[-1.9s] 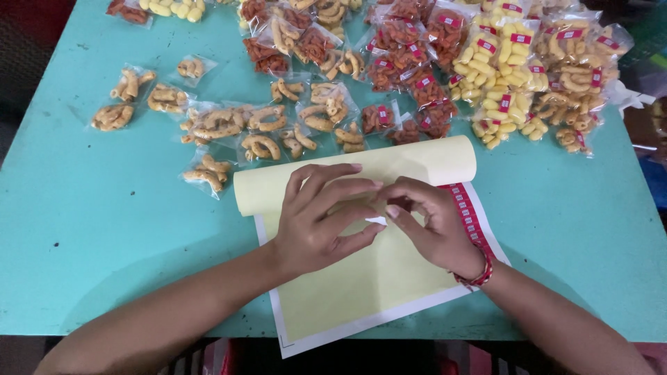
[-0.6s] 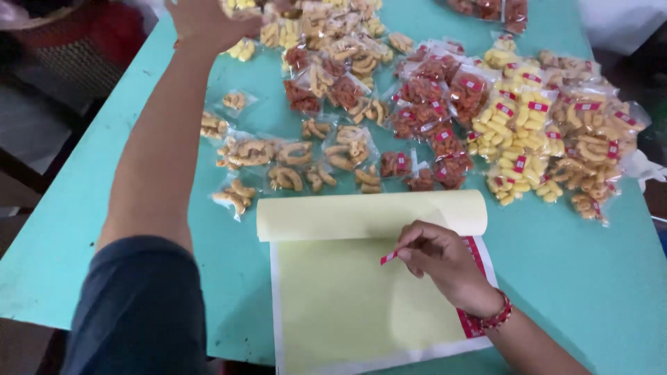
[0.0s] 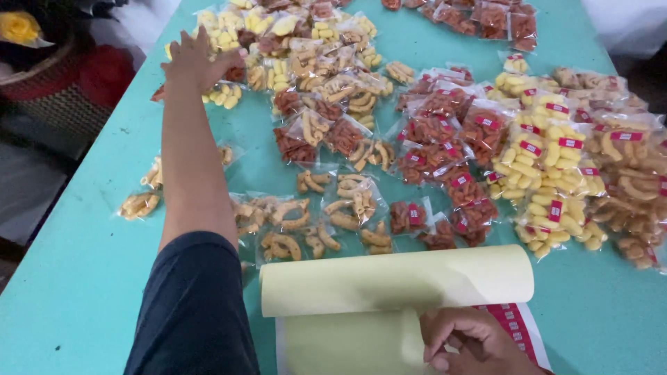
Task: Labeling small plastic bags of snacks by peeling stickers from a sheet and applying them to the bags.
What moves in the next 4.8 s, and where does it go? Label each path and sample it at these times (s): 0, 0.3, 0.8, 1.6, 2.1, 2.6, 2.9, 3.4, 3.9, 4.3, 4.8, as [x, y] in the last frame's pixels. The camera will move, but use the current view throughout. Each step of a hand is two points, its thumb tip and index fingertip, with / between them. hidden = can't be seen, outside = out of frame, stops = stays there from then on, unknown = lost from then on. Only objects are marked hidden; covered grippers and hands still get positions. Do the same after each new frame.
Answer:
small bag of yellow snacks: hidden hidden hidden [352, 138] [409, 253] [410, 259] [400, 251] [402, 249] [403, 253] stops
small red sticker label: [417, 325] [424, 362] [415, 294] [437, 255] [461, 248] [451, 269] [443, 271] [420, 260] [407, 260] stops
small bag of yellow snacks: [223, 95] [223, 95] [274, 135] [288, 143] [300, 150] stops
left hand: [239, 55]/[199, 20] [244, 70]/[217, 34] [276, 113]/[271, 54] [356, 151]/[341, 125] [407, 260]/[410, 232] [404, 267]/[406, 242] [394, 255]/[398, 237] [403, 269]/[402, 231] [406, 275]/[407, 237] stops
right hand: [427, 355]/[428, 356] [433, 348]/[432, 349] [426, 287]/[426, 289] [449, 252]/[446, 249] [472, 249]/[471, 241] [465, 268]/[460, 261] [457, 264]/[453, 263] [432, 256]/[431, 257] [419, 256]/[418, 257] [420, 257]/[420, 260] [419, 258]/[420, 262]

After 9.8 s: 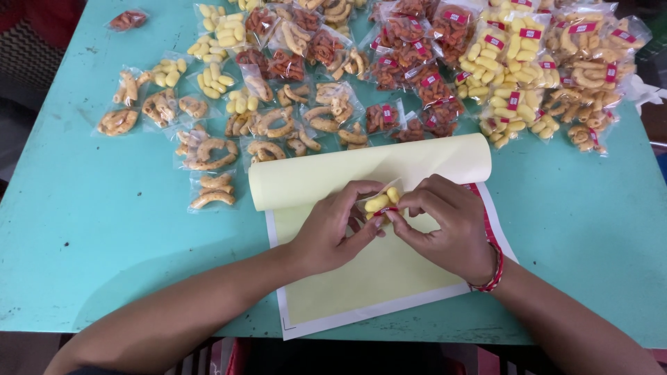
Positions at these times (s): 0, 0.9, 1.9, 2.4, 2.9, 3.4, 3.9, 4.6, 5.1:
small bag of yellow snacks: [381, 205] [381, 204] [387, 216] [388, 219] [389, 223] [391, 224] stops
small red sticker label: [385, 210] [383, 209] hidden hidden [388, 221] [390, 221] [390, 221] [394, 222] [394, 224]
left hand: [381, 220]/[386, 187] [377, 213]/[384, 187] [379, 217]/[376, 213] [378, 215]/[385, 220] [380, 219]/[382, 231] [380, 217]/[388, 227] [374, 214]/[388, 222] [383, 222]/[392, 225] [378, 223]/[384, 230]
right hand: [394, 208]/[400, 213] [394, 212]/[404, 207] [390, 213]/[390, 213] [395, 213]/[391, 225] [395, 214]/[392, 232] [399, 213]/[394, 232] [402, 213]/[398, 227] [399, 220]/[388, 229] [403, 222]/[392, 232]

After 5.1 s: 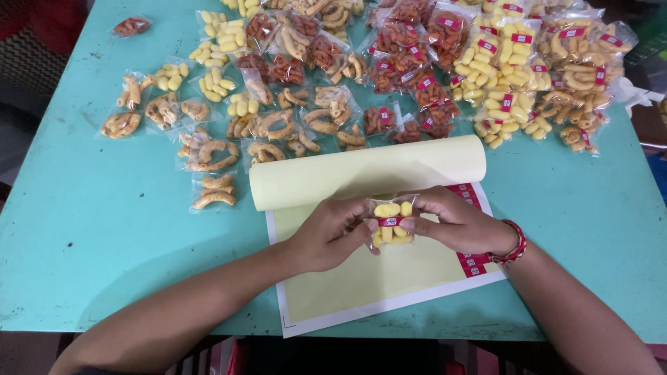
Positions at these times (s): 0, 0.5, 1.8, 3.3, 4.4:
small bag of yellow snacks: [392, 222] [388, 225] [543, 96] [518, 87] [518, 87]
small red sticker label: [391, 222] [392, 225] [547, 89] [519, 83] [519, 83]
left hand: [376, 221]/[381, 227] [386, 226]/[385, 230] [389, 262]/[398, 240] [387, 261]/[387, 188] [385, 270]/[389, 189]
right hand: [400, 220]/[389, 230] [395, 224]/[373, 210] [564, 86]/[564, 89] [530, 98]/[545, 96] [421, 189]/[429, 190]

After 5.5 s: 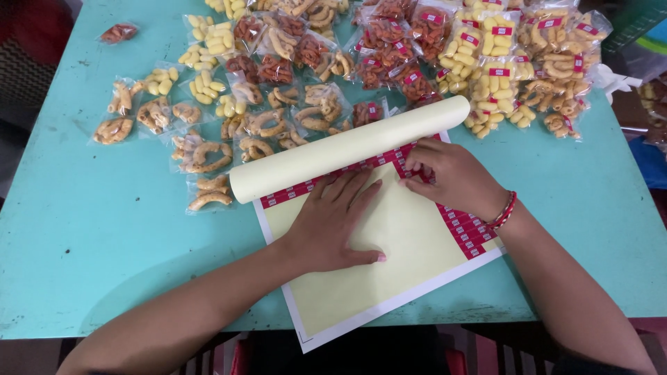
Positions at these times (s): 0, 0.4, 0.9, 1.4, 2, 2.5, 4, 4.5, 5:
sticker sheet with rolled yellow backing: [367, 218] [368, 217] [367, 218] [367, 217] [371, 232] stops
small red sticker label: [403, 176] [404, 176] [405, 174] [411, 169] [393, 193] [370, 213] [391, 204] [400, 177] [411, 155]
left hand: [379, 258]/[377, 187] [380, 259]/[378, 186] [380, 260]/[377, 187] [382, 260]/[378, 186] [394, 234]/[381, 209] [376, 203]/[369, 207] [390, 229]/[380, 217] [267, 103]/[256, 80] [209, 101]/[182, 91]
right hand: [409, 179]/[408, 170] [411, 179]/[409, 171] [410, 176]/[408, 171] [418, 169]/[413, 167] [405, 187]/[400, 190] [382, 210]/[381, 216] [388, 206]/[382, 212] [414, 173]/[411, 174] [433, 159]/[424, 155]

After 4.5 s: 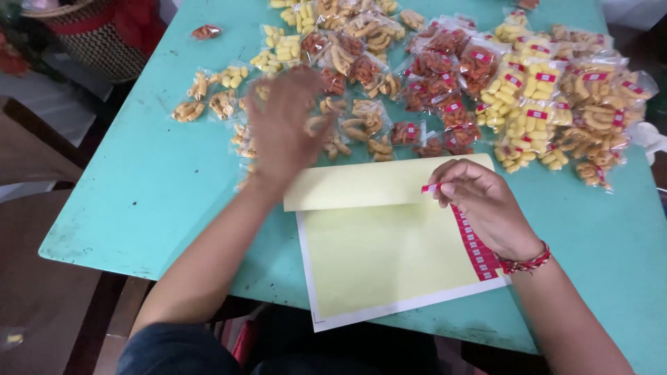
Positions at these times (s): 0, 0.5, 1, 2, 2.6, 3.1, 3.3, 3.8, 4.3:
small bag of yellow snacks: [275, 84] [275, 84] [269, 72] [422, 190] [430, 180] [418, 174] [411, 172] [414, 184] [413, 186]
small red sticker label: [430, 187] [443, 171] [445, 169] [450, 130] [461, 134] [455, 149] [434, 174] [419, 191] [417, 191]
left hand: [327, 105]/[324, 85] [271, 97]/[250, 85] [273, 94]/[261, 56] [409, 182]/[412, 176] [420, 198]/[411, 182] [414, 187]/[417, 165] [400, 178]/[409, 160] [405, 202]/[418, 177] [407, 206]/[418, 183]
right hand: [444, 186]/[441, 186] [463, 177]/[455, 172] [466, 176]/[457, 169] [426, 200]/[454, 139] [430, 190]/[469, 139] [447, 190]/[462, 157] [450, 185]/[448, 177] [432, 189]/[434, 189] [428, 190]/[430, 190]

